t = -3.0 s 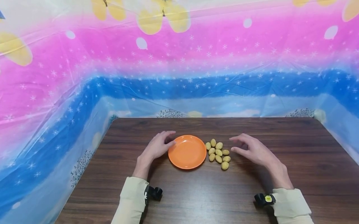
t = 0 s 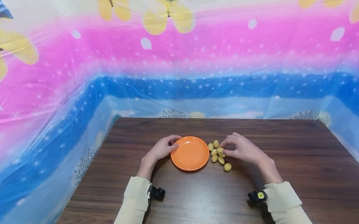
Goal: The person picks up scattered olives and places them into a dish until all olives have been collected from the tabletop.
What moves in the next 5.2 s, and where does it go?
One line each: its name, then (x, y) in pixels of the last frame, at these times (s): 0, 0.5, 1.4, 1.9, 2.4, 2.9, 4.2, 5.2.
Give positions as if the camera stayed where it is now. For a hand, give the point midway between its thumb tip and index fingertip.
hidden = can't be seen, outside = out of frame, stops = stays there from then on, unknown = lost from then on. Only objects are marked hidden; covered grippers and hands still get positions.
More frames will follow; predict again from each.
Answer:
yellow-green olive: (221, 151) (205, 145) (191, 143) (193, 146) stops
yellow-green olive: (227, 167) (227, 167) (227, 167) (227, 167) (227, 167) (227, 167) (228, 168) (223, 160)
right hand: (215, 148) (200, 144) (188, 142) (190, 142) (201, 147) (212, 153) (221, 165) (217, 156)

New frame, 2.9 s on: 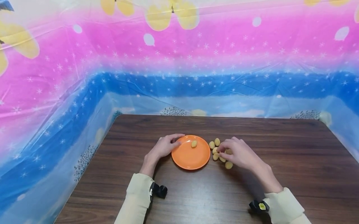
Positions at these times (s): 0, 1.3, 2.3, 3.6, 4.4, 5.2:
yellow-green olive: (229, 165) (229, 166) (224, 158) (203, 147) (199, 145) (199, 145)
right hand: (213, 152) (222, 163) (218, 155) (197, 145) (194, 144) (202, 143)

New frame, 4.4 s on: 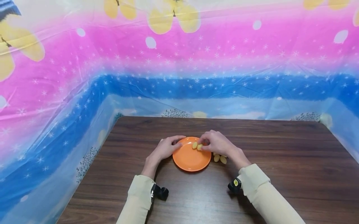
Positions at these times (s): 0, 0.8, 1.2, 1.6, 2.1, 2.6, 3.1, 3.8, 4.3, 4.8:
yellow-green olive: hidden hidden hidden hidden hidden (230, 153) (230, 153) (230, 152) (226, 150) (218, 148)
right hand: (195, 145) (203, 145) (210, 145) (216, 146) (222, 149) (224, 151) (225, 151) (225, 149) (220, 148) (212, 146)

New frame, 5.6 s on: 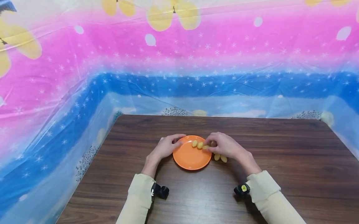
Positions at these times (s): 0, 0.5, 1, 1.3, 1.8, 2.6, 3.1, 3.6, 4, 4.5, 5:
yellow-green olive: (218, 142) (218, 142) (218, 142) (218, 142) (218, 142) (218, 142) (219, 141) (215, 142) (210, 146) (205, 150) (204, 153)
right hand: (200, 146) (198, 147) (197, 148) (201, 145) (208, 141) (211, 140) (212, 139) (208, 141) (203, 144) (198, 149) (196, 152)

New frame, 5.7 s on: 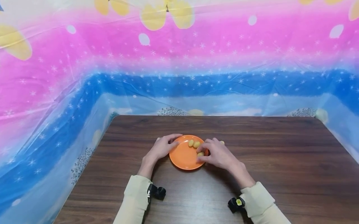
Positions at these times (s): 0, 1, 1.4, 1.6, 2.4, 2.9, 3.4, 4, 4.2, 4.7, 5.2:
yellow-green olive: (222, 142) (222, 142) (220, 144) (221, 145) (220, 143) (219, 141) (213, 143) (205, 147) (202, 149) (198, 154) (195, 160)
right hand: (193, 155) (212, 141) (214, 141) (215, 141) (215, 140) (213, 139) (208, 140) (201, 145) (198, 147) (192, 152) (190, 158)

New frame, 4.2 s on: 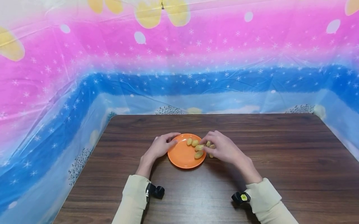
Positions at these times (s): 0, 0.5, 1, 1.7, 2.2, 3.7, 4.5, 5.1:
yellow-green olive: (200, 147) (196, 153) (193, 158) stops
right hand: (197, 145) (191, 151) (188, 157) (191, 154) (201, 144) (212, 146) (212, 148) (210, 145)

